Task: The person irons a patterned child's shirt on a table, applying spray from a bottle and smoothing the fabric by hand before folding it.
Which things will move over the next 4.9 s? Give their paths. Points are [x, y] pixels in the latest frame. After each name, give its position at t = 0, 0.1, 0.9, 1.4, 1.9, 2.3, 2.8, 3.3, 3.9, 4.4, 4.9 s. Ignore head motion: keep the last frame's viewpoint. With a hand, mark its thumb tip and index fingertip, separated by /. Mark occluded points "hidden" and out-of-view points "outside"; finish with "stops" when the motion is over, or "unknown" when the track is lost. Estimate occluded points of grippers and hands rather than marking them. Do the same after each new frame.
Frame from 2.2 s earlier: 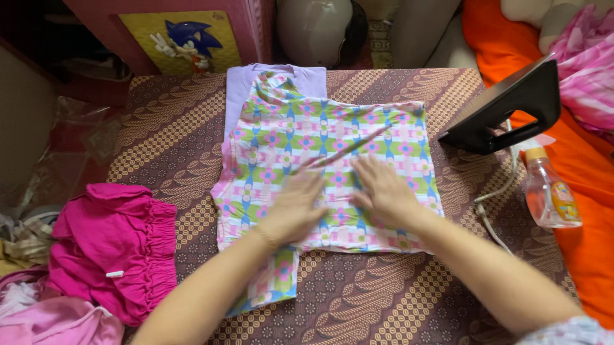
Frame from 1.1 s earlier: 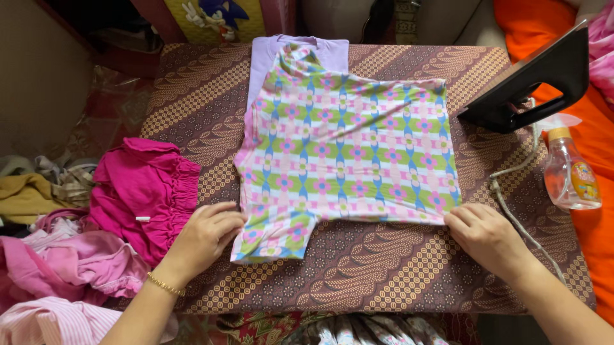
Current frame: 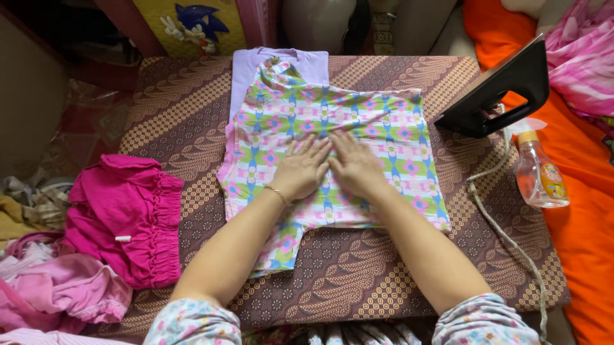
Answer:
black clothes iron: [499, 94] [499, 94] [499, 94] [499, 94] [499, 94] [499, 94] [499, 94] [499, 94] [499, 94] [402, 181] [289, 192]
clear spray bottle: [538, 171] [538, 171] [566, 178] [491, 213] [396, 241] [389, 196] [458, 192] [522, 247] hidden hidden hidden
left hand: [325, 166]/[325, 144] [310, 160]/[305, 136] [233, 149]/[233, 145] [219, 151]/[220, 148] [208, 149]/[209, 146] [205, 149]/[208, 146] [210, 147]/[213, 145] [210, 147]/[212, 144] [221, 154]/[212, 161] [225, 183]/[203, 187] [226, 187]/[209, 188]
right hand: [336, 159]/[338, 137] [367, 146]/[379, 124] [526, 165]/[526, 166] [468, 217]/[469, 203] [381, 254]/[391, 243] [358, 186]/[362, 172] [424, 174]/[426, 163] [491, 239]/[479, 216] [507, 134]/[524, 112] [402, 174]/[403, 157] [285, 185]/[287, 170]

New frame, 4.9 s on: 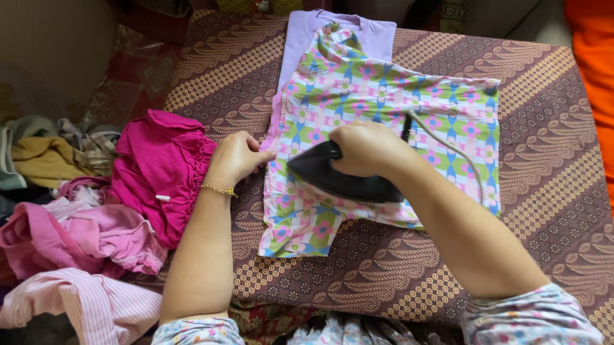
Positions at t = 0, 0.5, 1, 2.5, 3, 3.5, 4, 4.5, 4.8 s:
floral patterned child's shirt: [384, 144] [383, 139] [383, 137] [379, 147] [367, 149] [368, 151] [367, 150] [367, 150] [364, 145]
black clothes iron: [350, 174] [493, 189] [481, 203] [479, 219] [341, 214] [355, 204] [290, 202] [401, 202] [446, 193]
left hand: [274, 157]/[256, 155] [345, 199]/[334, 189] [324, 220]/[327, 210] [321, 194]/[327, 188] [261, 174]/[248, 184] [253, 188]/[242, 192] [207, 130]/[209, 138] [241, 134]/[239, 138] [253, 142]/[246, 142]
right hand: [339, 164]/[342, 149] [481, 176]/[479, 156] [461, 187]/[460, 172] [455, 199]/[459, 181] [337, 191]/[342, 176] [353, 186]/[368, 168] [297, 185]/[296, 168] [407, 191]/[400, 169] [450, 181]/[453, 162]

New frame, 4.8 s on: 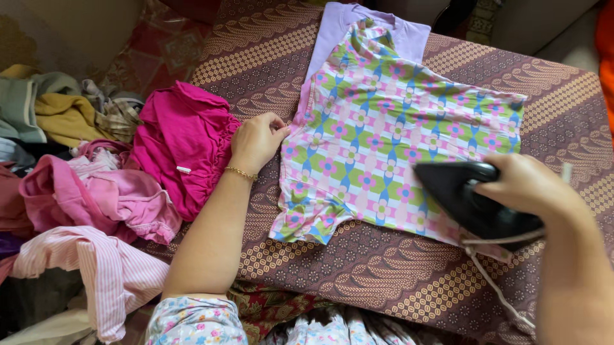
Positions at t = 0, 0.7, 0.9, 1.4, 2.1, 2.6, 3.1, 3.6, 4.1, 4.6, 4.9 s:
floral patterned child's shirt: [398, 146] [410, 147] [419, 148] [399, 146] [414, 148] [419, 154] [416, 145] [407, 145] [403, 146] [416, 146] [419, 148]
black clothes iron: [480, 199] [453, 170] [500, 212] [530, 195] [519, 118] [528, 116] [531, 155] [484, 112] [464, 93] [515, 122] [543, 177]
left hand: [289, 131]/[281, 130] [285, 121]/[279, 121] [342, 94]/[335, 78] [494, 77]/[492, 74] [445, 64]/[434, 67] [422, 58]/[410, 60] [416, 54]/[402, 51] [412, 49]/[399, 47] [414, 55]/[401, 53] [415, 53]/[403, 51] [429, 55]/[418, 48]
right hand: [479, 192]/[484, 173] [455, 160]/[459, 141] [500, 202]/[501, 189] [533, 182]/[555, 166] [534, 90]/[537, 99] [549, 87]/[553, 96] [540, 129]/[550, 122] [477, 66]/[492, 88] [467, 45]/[483, 61] [513, 86]/[537, 81] [547, 155]/[563, 144]

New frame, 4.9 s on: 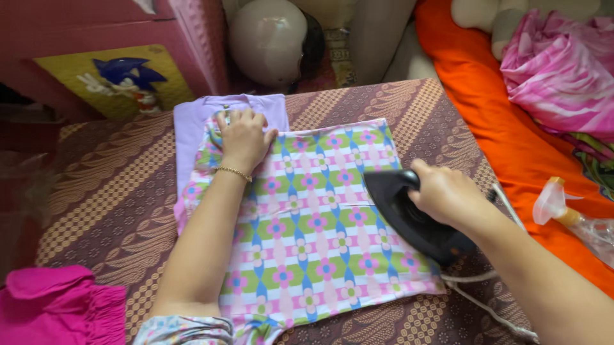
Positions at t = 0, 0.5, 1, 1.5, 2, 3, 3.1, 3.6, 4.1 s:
floral patterned child's shirt: [312, 216] [300, 212] [300, 218] [304, 233] [298, 221] stops
black clothes iron: [419, 213] [385, 151] [364, 253] [423, 262] [281, 314] outside outside outside outside
left hand: [278, 129]/[266, 125] [337, 195]/[345, 181] outside/[403, 303] [301, 298]/[296, 290] [182, 247]/[162, 247] [150, 280]/[145, 292] [150, 279]/[144, 292] [148, 276]/[143, 292] [160, 273]/[146, 283]
right hand: [412, 192]/[420, 177] [369, 128]/[363, 120] [340, 220]/[322, 202] [395, 205]/[380, 183] [260, 272]/[249, 255] [235, 298]/[231, 275] [278, 282]/[269, 262] [242, 255]/[245, 236] [373, 263]/[365, 240]

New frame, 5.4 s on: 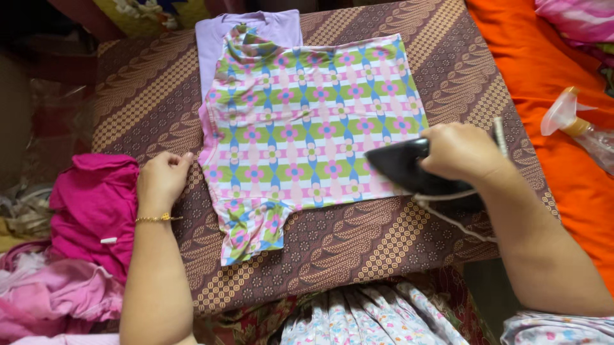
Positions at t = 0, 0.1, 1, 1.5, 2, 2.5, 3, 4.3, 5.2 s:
floral patterned child's shirt: [315, 125] [315, 125] [321, 129] [317, 131] [327, 103] [338, 227] [336, 220] [321, 218] [322, 221]
black clothes iron: [427, 172] [430, 163] [487, 118] [486, 128] stops
left hand: [189, 155]/[178, 161] [189, 156]/[179, 163] [217, 176]/[207, 196] [217, 171]/[219, 178] [103, 164]/[69, 138] [215, 253]/[215, 237] [238, 135]/[229, 141] [237, 120]/[238, 119] [233, 124]/[229, 130]
right hand: [427, 162]/[425, 149] [429, 152]/[424, 138] [485, 104]/[491, 90] [412, 156]/[423, 157] [543, 82]/[557, 42] [460, 175]/[458, 179] [420, 107]/[431, 113] [272, 131]/[267, 127] [275, 113]/[280, 110]

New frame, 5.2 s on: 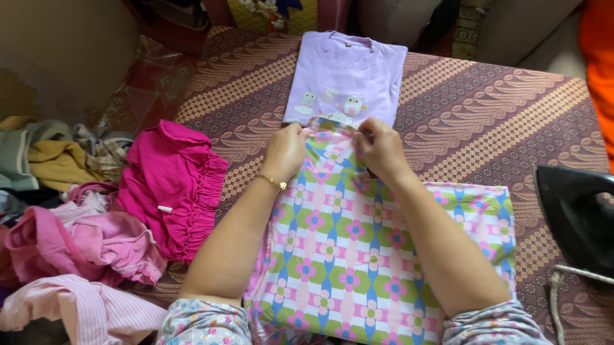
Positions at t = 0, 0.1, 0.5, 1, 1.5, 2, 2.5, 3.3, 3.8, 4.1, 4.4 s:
floral patterned child's shirt: [369, 257] [371, 254] [370, 258] [380, 257] [380, 268] [380, 262] [376, 261] [393, 255] [397, 262] [388, 256] [379, 257]
black clothes iron: [579, 218] [579, 218] [579, 218] [579, 218] [579, 218] [579, 218] [579, 218] [480, 215] [498, 221] [416, 205] [449, 218]
left hand: [311, 131]/[304, 136] [304, 131]/[299, 134] [302, 126]/[297, 128] [292, 159]/[281, 166] [281, 191]/[269, 196] [283, 195]/[265, 203] [323, 239]/[315, 194] [318, 143]/[300, 131] [367, 172]/[362, 167] [357, 163]/[352, 155] [283, 165]/[272, 163]
right hand: [356, 134]/[361, 131] [352, 134]/[359, 131] [352, 133]/[358, 128] [321, 153]/[314, 132] [301, 116]/[316, 121] [305, 110]/[318, 110] [403, 249]/[405, 209] [487, 211]/[494, 192] [501, 214]/[502, 187] [421, 192]/[424, 177] [448, 206]/[451, 186]

